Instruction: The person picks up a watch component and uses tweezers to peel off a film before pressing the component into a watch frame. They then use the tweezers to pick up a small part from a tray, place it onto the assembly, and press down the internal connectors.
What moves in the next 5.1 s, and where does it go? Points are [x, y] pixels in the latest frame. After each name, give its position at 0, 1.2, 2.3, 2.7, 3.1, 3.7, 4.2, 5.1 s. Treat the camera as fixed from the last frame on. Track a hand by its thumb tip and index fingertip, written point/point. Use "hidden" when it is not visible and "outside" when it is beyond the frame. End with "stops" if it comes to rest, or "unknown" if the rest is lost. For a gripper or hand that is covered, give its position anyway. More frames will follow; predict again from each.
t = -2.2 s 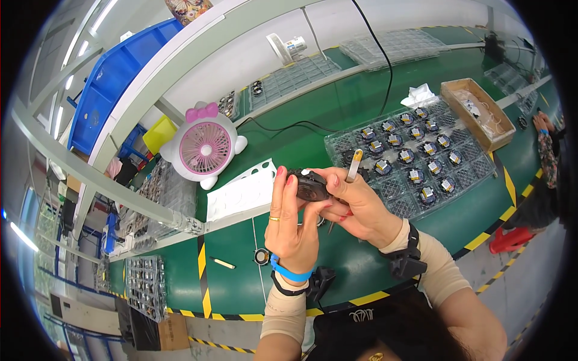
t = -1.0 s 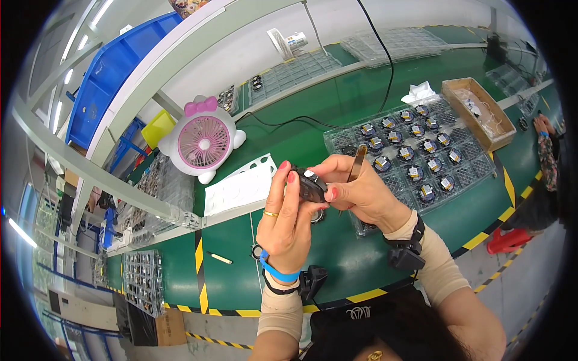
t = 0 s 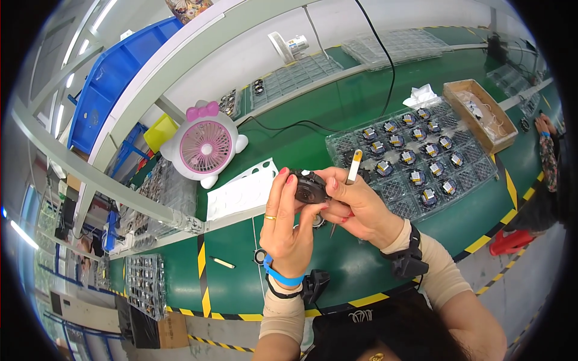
black watch case: [310, 188] [318, 196] [318, 281] [332, 226] [355, 209] [398, 195] [401, 194] [329, 180]
metal tweezers: [350, 178] [367, 183] [358, 251] [355, 187] [377, 171] [416, 152] [417, 148] [363, 154]
left hand: [309, 200]/[290, 176] [328, 209]/[296, 181] [316, 295]/[295, 263] [338, 241]/[316, 201] [358, 223]/[343, 185] [380, 203]/[372, 164] [387, 204]/[374, 164] [336, 193]/[318, 167]
right hand: [330, 176]/[307, 176] [335, 195]/[320, 181] [327, 279]/[335, 258] [331, 216]/[337, 211] [354, 199]/[352, 193] [398, 178]/[398, 179] [405, 175]/[399, 175] [346, 168]/[329, 159]

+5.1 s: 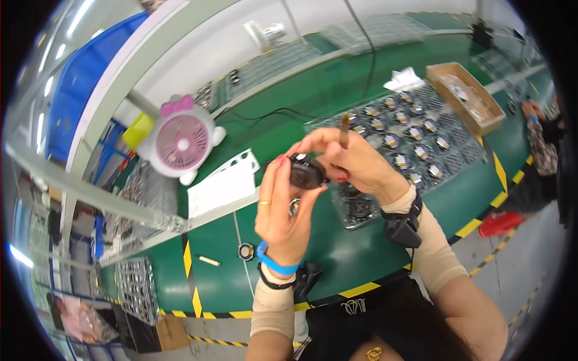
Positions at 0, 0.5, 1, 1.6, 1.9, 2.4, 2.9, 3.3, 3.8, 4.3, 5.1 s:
black watch case: [306, 172] [286, 177] [288, 177] [288, 181] [289, 179] [290, 176] [292, 169] [294, 173] [293, 181] [293, 186] [302, 181]
metal tweezers: [344, 141] [324, 163] [328, 164] [337, 168] [336, 166] [333, 176] [333, 183] [340, 176] [343, 172] [347, 169] [362, 168]
left hand: [316, 186]/[292, 158] [295, 188]/[265, 167] [300, 188]/[267, 168] [296, 193]/[265, 166] [292, 190]/[266, 168] [297, 184]/[268, 167] [301, 180]/[273, 161] [303, 183]/[273, 163] [298, 193]/[267, 168] [295, 199]/[263, 172] [310, 194]/[280, 165]
right hand: [324, 157]/[305, 148] [306, 165]/[276, 161] [309, 162]/[282, 164] [307, 177]/[285, 165] [312, 168]/[282, 164] [317, 156]/[284, 167] [315, 155]/[297, 167] [319, 158]/[299, 171] [317, 170]/[299, 175] [318, 185]/[294, 174] [327, 193]/[310, 173]

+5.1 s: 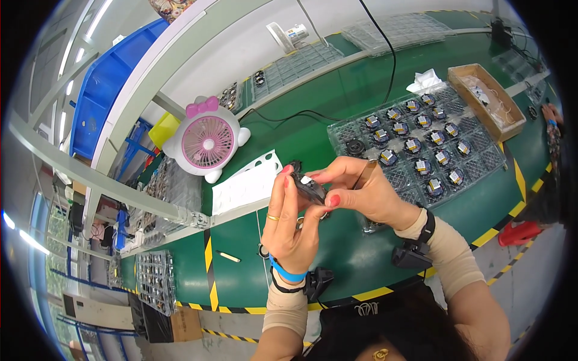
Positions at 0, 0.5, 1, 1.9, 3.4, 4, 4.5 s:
black watch case: [309, 189] [363, 207] [334, 182] [340, 181] [331, 181] [349, 197] [326, 189]
metal tweezers: [363, 178] [404, 163] [378, 168] [384, 150] [384, 158] [385, 163] [361, 168]
left hand: [318, 199]/[289, 174] [365, 223]/[328, 176] [337, 190]/[311, 168] [339, 189]/[318, 167] [337, 196]/[294, 156] [353, 208]/[325, 173] [332, 198]/[307, 180]
right hand: [329, 201]/[316, 181] [373, 199]/[365, 192] [347, 180]/[347, 175] [350, 162]/[349, 168] [349, 159]/[337, 158] [355, 191]/[355, 183] [342, 195]/[320, 173]

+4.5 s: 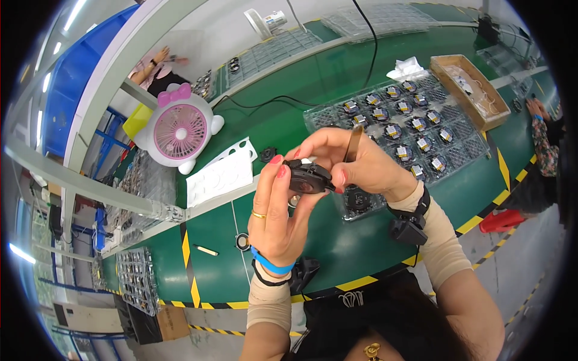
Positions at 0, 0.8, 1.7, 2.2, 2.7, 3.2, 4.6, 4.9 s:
black watch case: [308, 177] [291, 178] [295, 179] [293, 182] [299, 182] [299, 185] [347, 200] [366, 208]
metal tweezers: [350, 152] [343, 155] [347, 157] [349, 158] [355, 155] [358, 159] [403, 146] [404, 147]
left hand: [314, 187]/[285, 166] [297, 187]/[264, 167] [301, 190]/[267, 170] [303, 190]/[266, 171] unknown
right hand: [329, 184]/[300, 158] [317, 167]/[288, 160] unknown

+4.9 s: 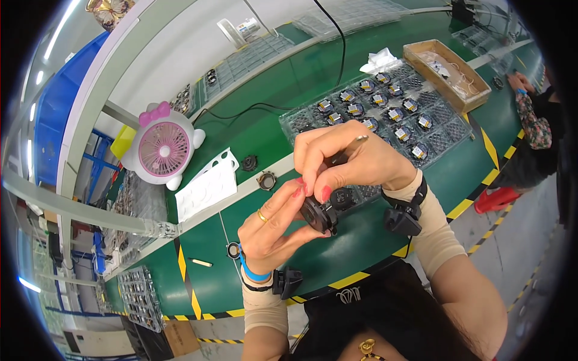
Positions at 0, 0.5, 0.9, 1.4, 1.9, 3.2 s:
black watch case: [319, 215] [318, 215] [320, 218] [321, 216] [268, 189] [250, 195]
metal tweezers: [349, 151] [350, 149] [346, 151] [332, 156] [303, 159] [297, 173]
left hand: [325, 228]/[301, 188] [328, 233]/[305, 190] [326, 232]/[302, 192] [328, 232]/[305, 192] [286, 201]/[245, 177] [264, 205]/[228, 183]
right hand: [315, 200]/[311, 190] [317, 213]/[316, 195] [321, 218]/[309, 197] [316, 211]/[306, 195] [282, 193]/[254, 171] [264, 213]/[248, 178]

